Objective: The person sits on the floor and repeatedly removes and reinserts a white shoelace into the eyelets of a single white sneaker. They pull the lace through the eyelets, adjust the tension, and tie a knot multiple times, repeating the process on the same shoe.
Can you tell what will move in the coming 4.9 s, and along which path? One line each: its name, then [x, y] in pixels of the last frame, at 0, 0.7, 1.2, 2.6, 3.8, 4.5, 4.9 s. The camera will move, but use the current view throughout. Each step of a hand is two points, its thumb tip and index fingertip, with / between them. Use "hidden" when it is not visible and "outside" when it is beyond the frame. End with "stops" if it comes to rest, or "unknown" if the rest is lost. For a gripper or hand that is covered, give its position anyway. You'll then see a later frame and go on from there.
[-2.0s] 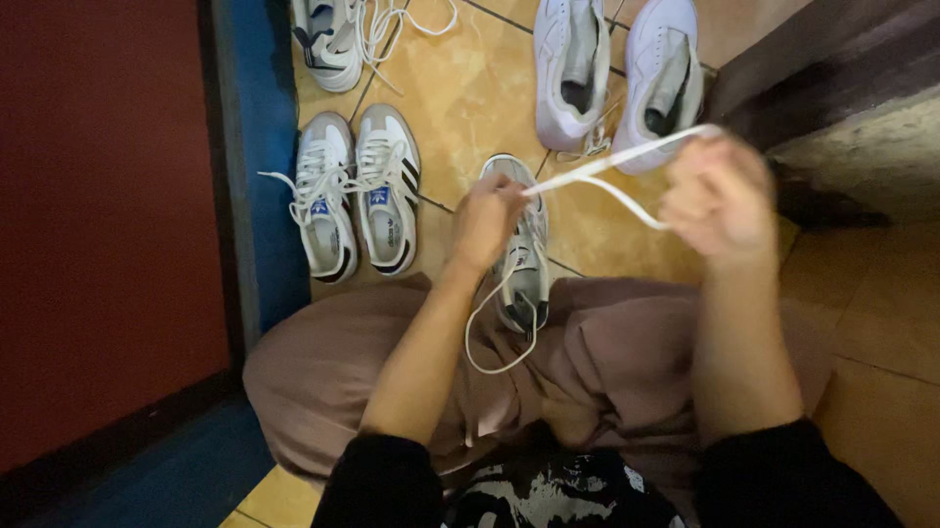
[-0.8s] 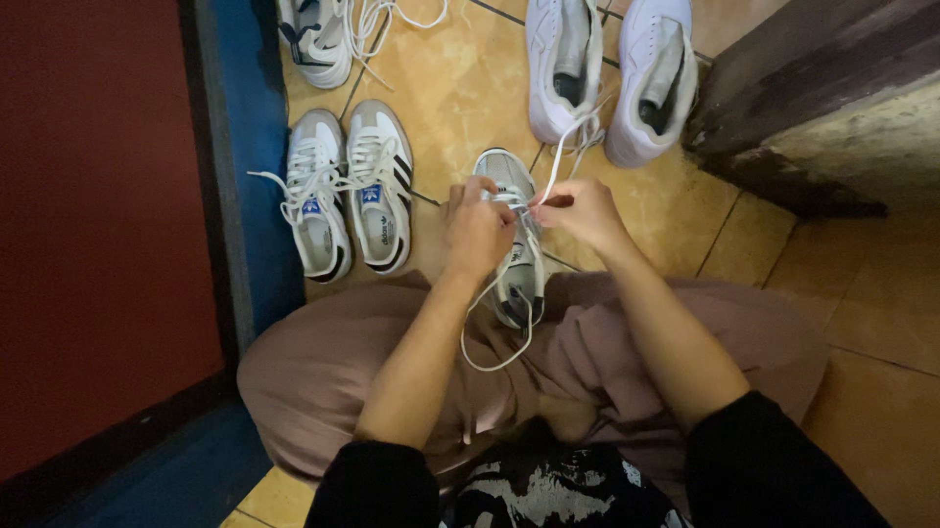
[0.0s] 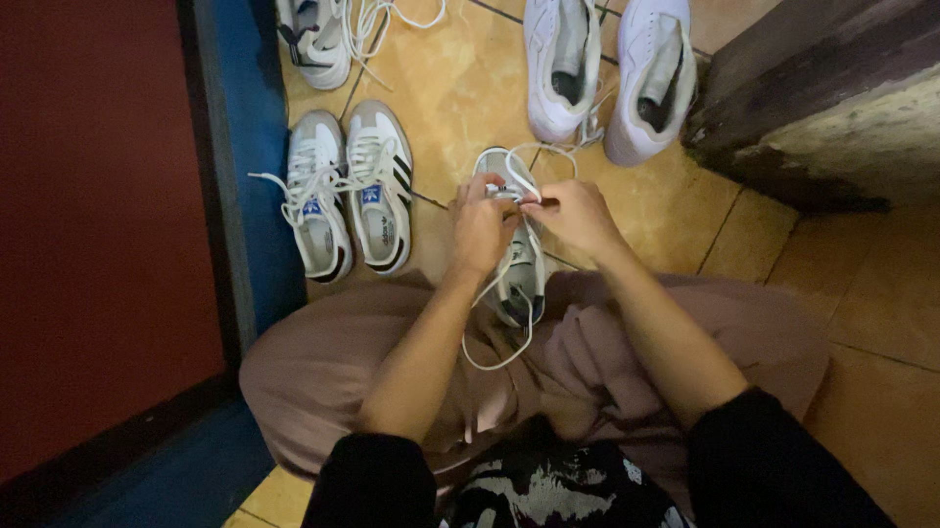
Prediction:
white shoelace: [529, 199] [537, 220] [507, 216] [449, 249] [549, 208] [576, 232] [525, 221]
left hand: [516, 218]/[521, 206] [509, 231]/[501, 227] [509, 237]/[505, 230] [140, 324]/[167, 355] [545, 218]/[543, 213] [535, 284]/[528, 229] [515, 253]/[514, 233]
right hand: [528, 214]/[527, 205] [602, 212]/[616, 160] [520, 213]/[524, 206] [531, 195]/[516, 183] [533, 225]/[560, 150] [785, 126]/[781, 117] [536, 206]/[528, 193]

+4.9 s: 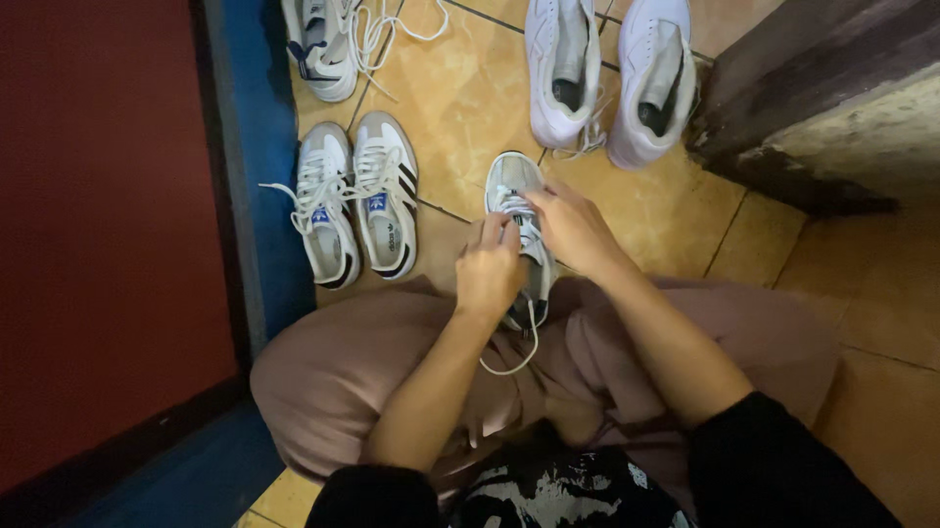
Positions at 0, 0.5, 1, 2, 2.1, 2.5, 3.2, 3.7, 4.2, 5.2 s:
white shoelace: [523, 223] [518, 226] [521, 221] [514, 210] [513, 211] [516, 215] [520, 223] [506, 216] [483, 224] [477, 270]
left hand: [515, 255]/[512, 235] [521, 256]/[505, 248] [514, 225]/[510, 216] [511, 263]/[509, 240] [511, 263]/[510, 240] [519, 257]/[517, 248] [529, 246]/[511, 227] [415, 182]/[444, 191] [331, 225]/[362, 255] [427, 356]/[451, 317]
right hand: [534, 208]/[525, 195] [533, 218]/[531, 216] [528, 222]/[527, 217] [528, 217]/[530, 221] [529, 215]/[529, 218] [531, 217]/[527, 209] [507, 216]/[507, 208] [550, 226]/[567, 221] [531, 224]/[531, 207] [527, 235]/[518, 221]

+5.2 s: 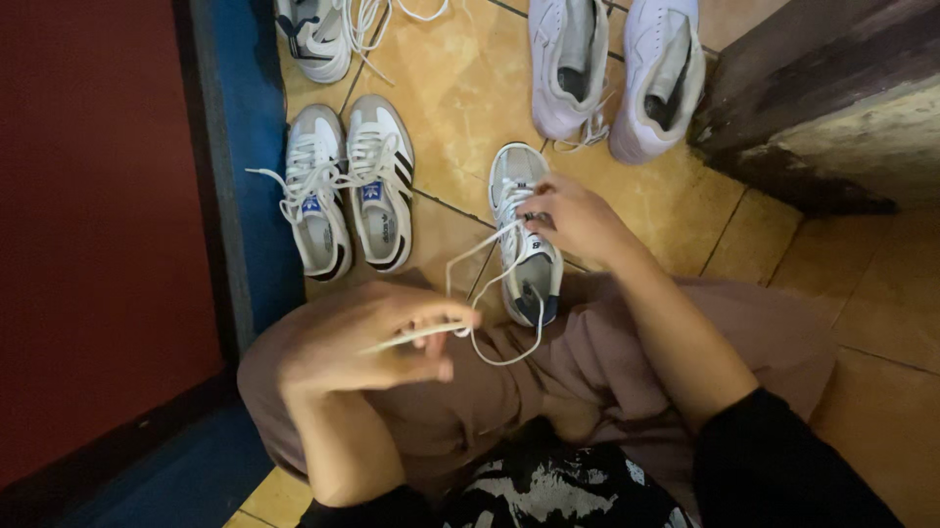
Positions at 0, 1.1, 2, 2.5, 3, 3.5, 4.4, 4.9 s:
white and grey sneaker with navy heel: [526, 236] [530, 233] [530, 233] [530, 233] [530, 233] [527, 232] [528, 232] [547, 232]
white shoelace: [485, 264] [531, 196] [525, 200] [517, 203] [513, 206] [512, 213] [515, 217] [533, 217]
left hand: [431, 351]/[456, 311] [469, 224]/[464, 223] [482, 195]/[470, 162] [512, 201]/[510, 190] [508, 204]/[506, 198] [507, 216]/[504, 208] [520, 214]/[512, 213] [495, 200]/[488, 208]
right hand: [532, 230]/[523, 216] [584, 139]/[584, 136] [547, 168]/[532, 165] [519, 205]/[519, 187] [516, 218]/[528, 193] [525, 235]/[535, 217] [529, 224]/[527, 214] [574, 254]/[572, 248]

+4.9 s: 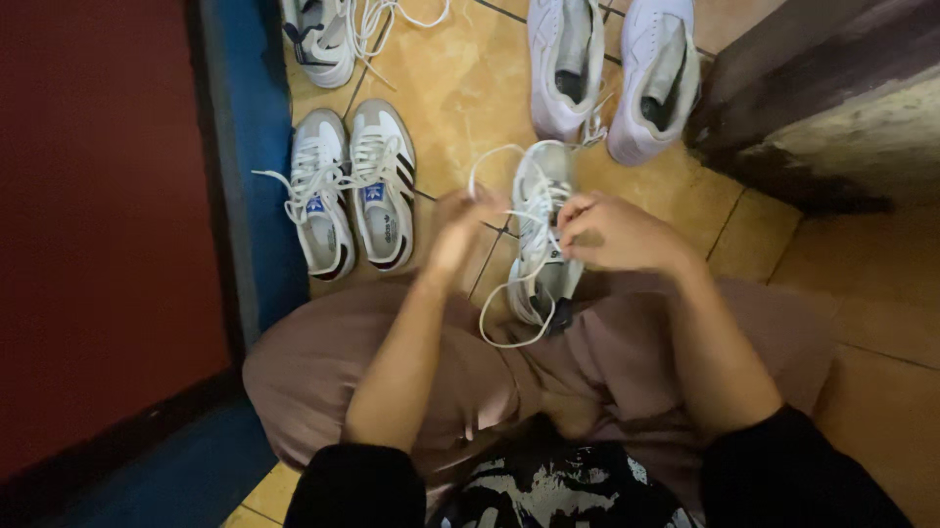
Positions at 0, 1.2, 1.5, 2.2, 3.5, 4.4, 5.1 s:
white and grey sneaker with navy heel: [543, 235] [525, 233] stops
white shoelace: [529, 220] [524, 238] [553, 227] [502, 197] [515, 199] [516, 211] [518, 208]
left hand: [491, 203]/[484, 212] [506, 209]/[515, 198] [502, 204]/[512, 199] [488, 195]/[496, 186] [529, 215]/[523, 199] [515, 224]/[516, 215] [515, 213]/[513, 210]
right hand: [570, 256]/[568, 250] [574, 255]/[564, 254] [717, 231]/[702, 242] [523, 220]/[509, 202] [525, 223]/[529, 200] [525, 236]/[530, 226] [532, 258]/[542, 234]

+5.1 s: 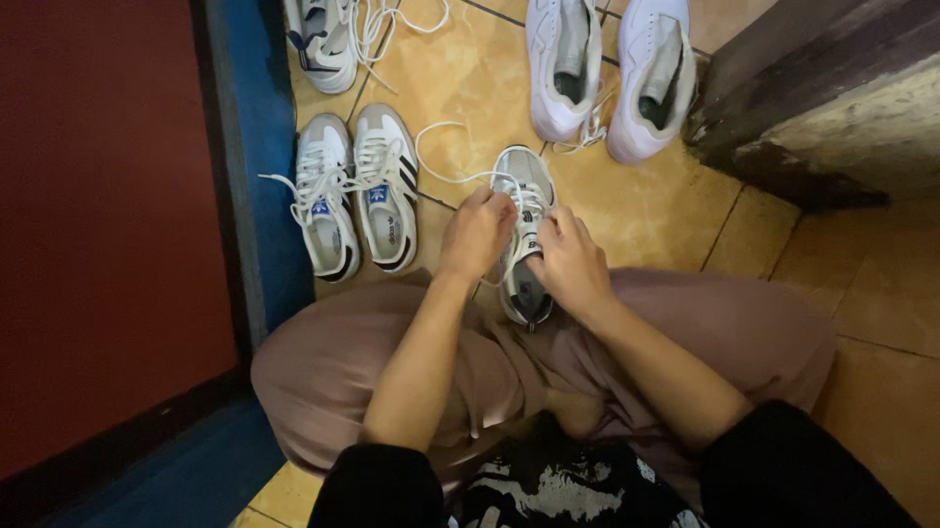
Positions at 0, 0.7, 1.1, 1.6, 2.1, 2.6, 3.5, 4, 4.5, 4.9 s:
white shoelace: [515, 210] [513, 202] [512, 196] [520, 203] [511, 201] [512, 201] [563, 208] [571, 234] [558, 216] [548, 218]
left hand: [513, 215]/[511, 212] [506, 215]/[506, 215] [507, 210]/[514, 202] [526, 217]/[526, 193] [519, 247]/[517, 221] [523, 247]/[510, 231] [529, 247]/[496, 191] [524, 253]/[512, 202] [554, 264]/[548, 221] [548, 241]/[544, 229]
right hand: [530, 259]/[540, 235] [531, 254]/[545, 241] [530, 256]/[544, 243] [530, 255]/[544, 243] [536, 246]/[539, 232] [526, 215]/[528, 211] [789, 119]/[775, 106] outside [582, 215]/[584, 208] [573, 224]/[575, 217]

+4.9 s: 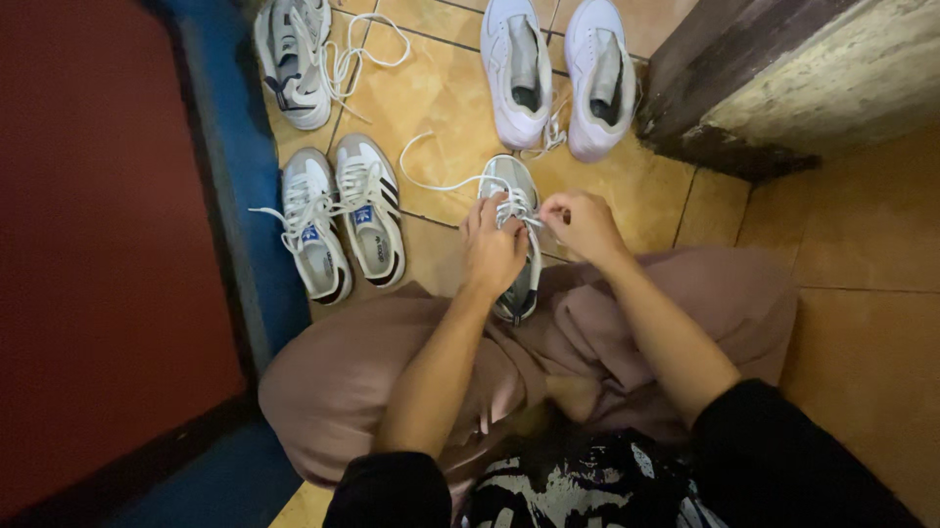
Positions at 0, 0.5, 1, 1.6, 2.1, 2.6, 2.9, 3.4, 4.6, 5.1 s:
white and grey sneaker with navy heel: [513, 238] [512, 240] [512, 239] [512, 241] [508, 241] [498, 236] [496, 237] [491, 237] [501, 239] [504, 243]
white shoelace: [521, 214] [522, 211] [523, 212] [523, 216] [507, 215] [499, 201] [502, 197] [482, 207] [522, 226] [523, 238]
left hand: [525, 235]/[519, 225] [525, 241]/[522, 219] [523, 237]/[521, 221] [521, 236]/[520, 226] [492, 240]/[492, 236] [500, 214]/[505, 212] [500, 218]/[509, 217] [487, 241]/[497, 253] [510, 248]/[497, 223] [487, 222]/[471, 186]
right hand: [545, 217]/[546, 210] [537, 218]/[541, 212] [541, 222]/[540, 217] [534, 227]/[531, 219] [522, 236]/[526, 213] [513, 195]/[505, 197] [516, 190]/[507, 193] [502, 206]/[493, 203] [631, 136]/[616, 155] [545, 177]/[547, 178]

